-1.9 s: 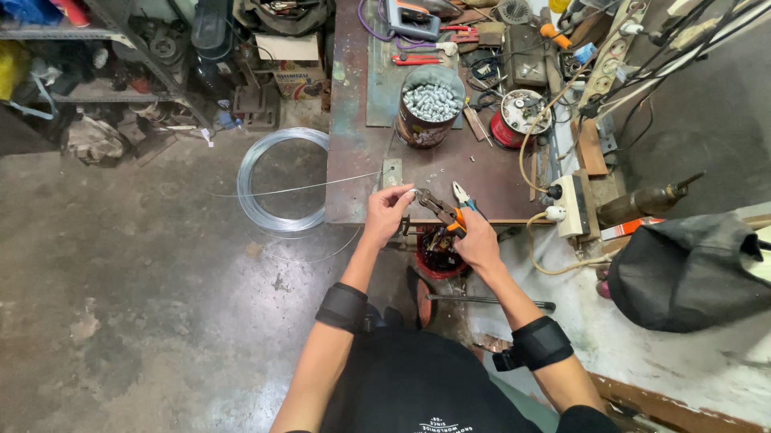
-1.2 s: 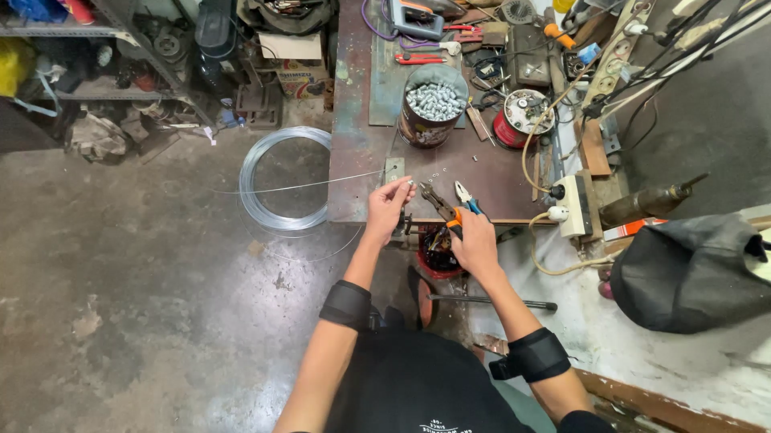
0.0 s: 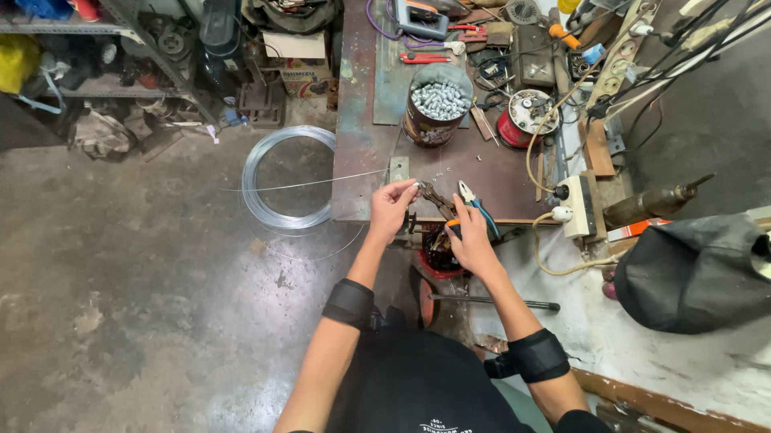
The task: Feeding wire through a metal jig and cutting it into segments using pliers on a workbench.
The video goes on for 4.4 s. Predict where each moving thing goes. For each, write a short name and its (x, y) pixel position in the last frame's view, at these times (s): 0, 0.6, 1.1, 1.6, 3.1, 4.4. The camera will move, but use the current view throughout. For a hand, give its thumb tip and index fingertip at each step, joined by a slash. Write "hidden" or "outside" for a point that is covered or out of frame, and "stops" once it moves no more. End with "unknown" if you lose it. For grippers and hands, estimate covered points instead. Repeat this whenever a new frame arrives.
right hand: (448, 230)/(456, 194) (460, 236)/(451, 197) (465, 234)/(453, 192) (449, 236)/(446, 196) (458, 241)/(445, 203) (444, 230)/(448, 210)

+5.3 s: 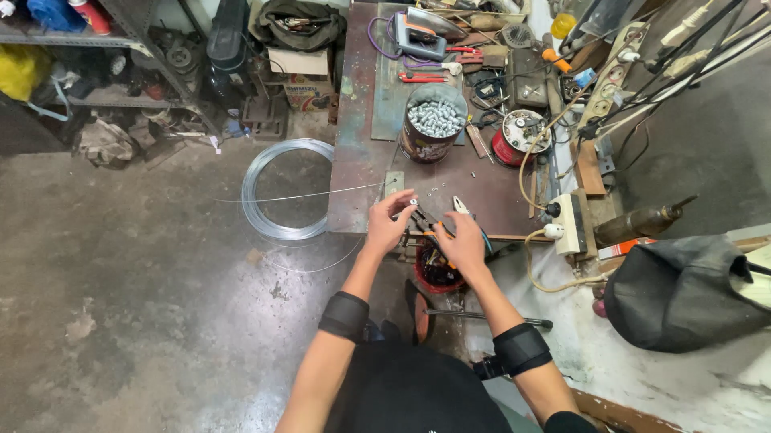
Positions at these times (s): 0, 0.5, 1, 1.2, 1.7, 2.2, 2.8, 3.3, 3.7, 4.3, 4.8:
small silver metal piece: (413, 201) (414, 200) (427, 204) (433, 205) (468, 182) (461, 189) stops
thin steel wire strand: (330, 192) (330, 192) (330, 192) (330, 192) (330, 192) (330, 192) (328, 192) (315, 195) (298, 281) (292, 284) (296, 279)
left hand: (414, 207)/(413, 191) (411, 202)/(413, 191) (418, 209)/(419, 192) (419, 207)/(416, 190) (415, 201)/(412, 191) (414, 201)/(411, 193) (397, 186)/(398, 177) (384, 182)/(391, 180) (388, 227)/(394, 212) (378, 241)/(379, 229) (380, 240)/(383, 232)
right hand: (434, 230)/(447, 217) (448, 236)/(463, 222) (420, 215)/(418, 197) (428, 207)/(433, 199) (466, 187)/(468, 177) (465, 192)/(466, 178) (405, 260)/(408, 239) (411, 269)/(415, 239) (413, 260)/(417, 242) (402, 270)/(416, 238) (409, 222)/(409, 230)

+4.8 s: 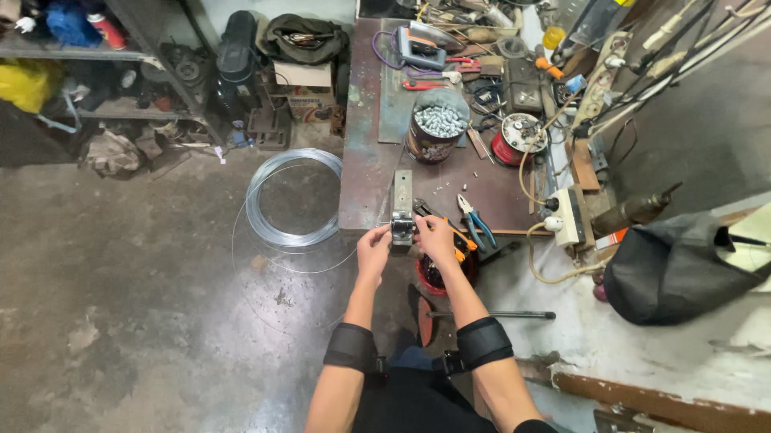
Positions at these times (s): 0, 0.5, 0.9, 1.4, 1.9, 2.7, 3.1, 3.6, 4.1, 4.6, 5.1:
metal jig crank handle: (416, 223) (416, 207) (416, 207) (416, 207) (417, 208) (419, 224) (420, 243) (424, 230) (423, 211) (418, 210) (419, 234)
right hand: (417, 215)/(416, 223) (414, 217)/(412, 218) (417, 220)/(414, 214) (418, 220)/(415, 213) (418, 213)/(418, 205) (418, 240)/(419, 223) (420, 267)/(423, 253) (432, 235)/(430, 229) (431, 200)/(429, 196) (422, 197)/(422, 195) (419, 248)/(421, 243)

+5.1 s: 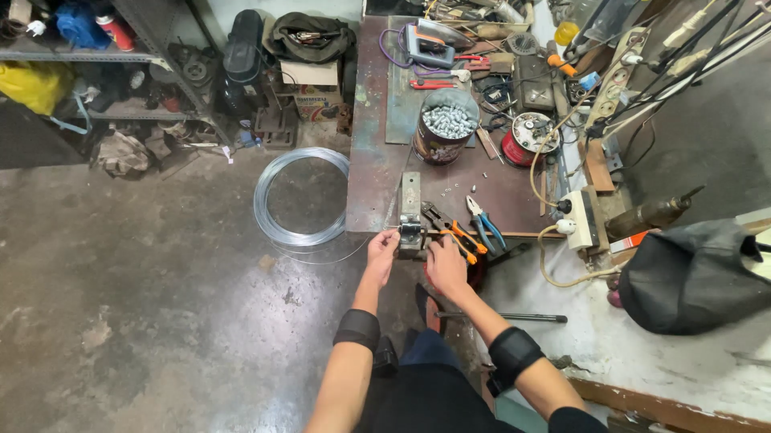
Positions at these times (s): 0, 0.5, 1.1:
right hand: (428, 251)/(430, 247) (440, 235)/(442, 230) (428, 241)/(428, 235)

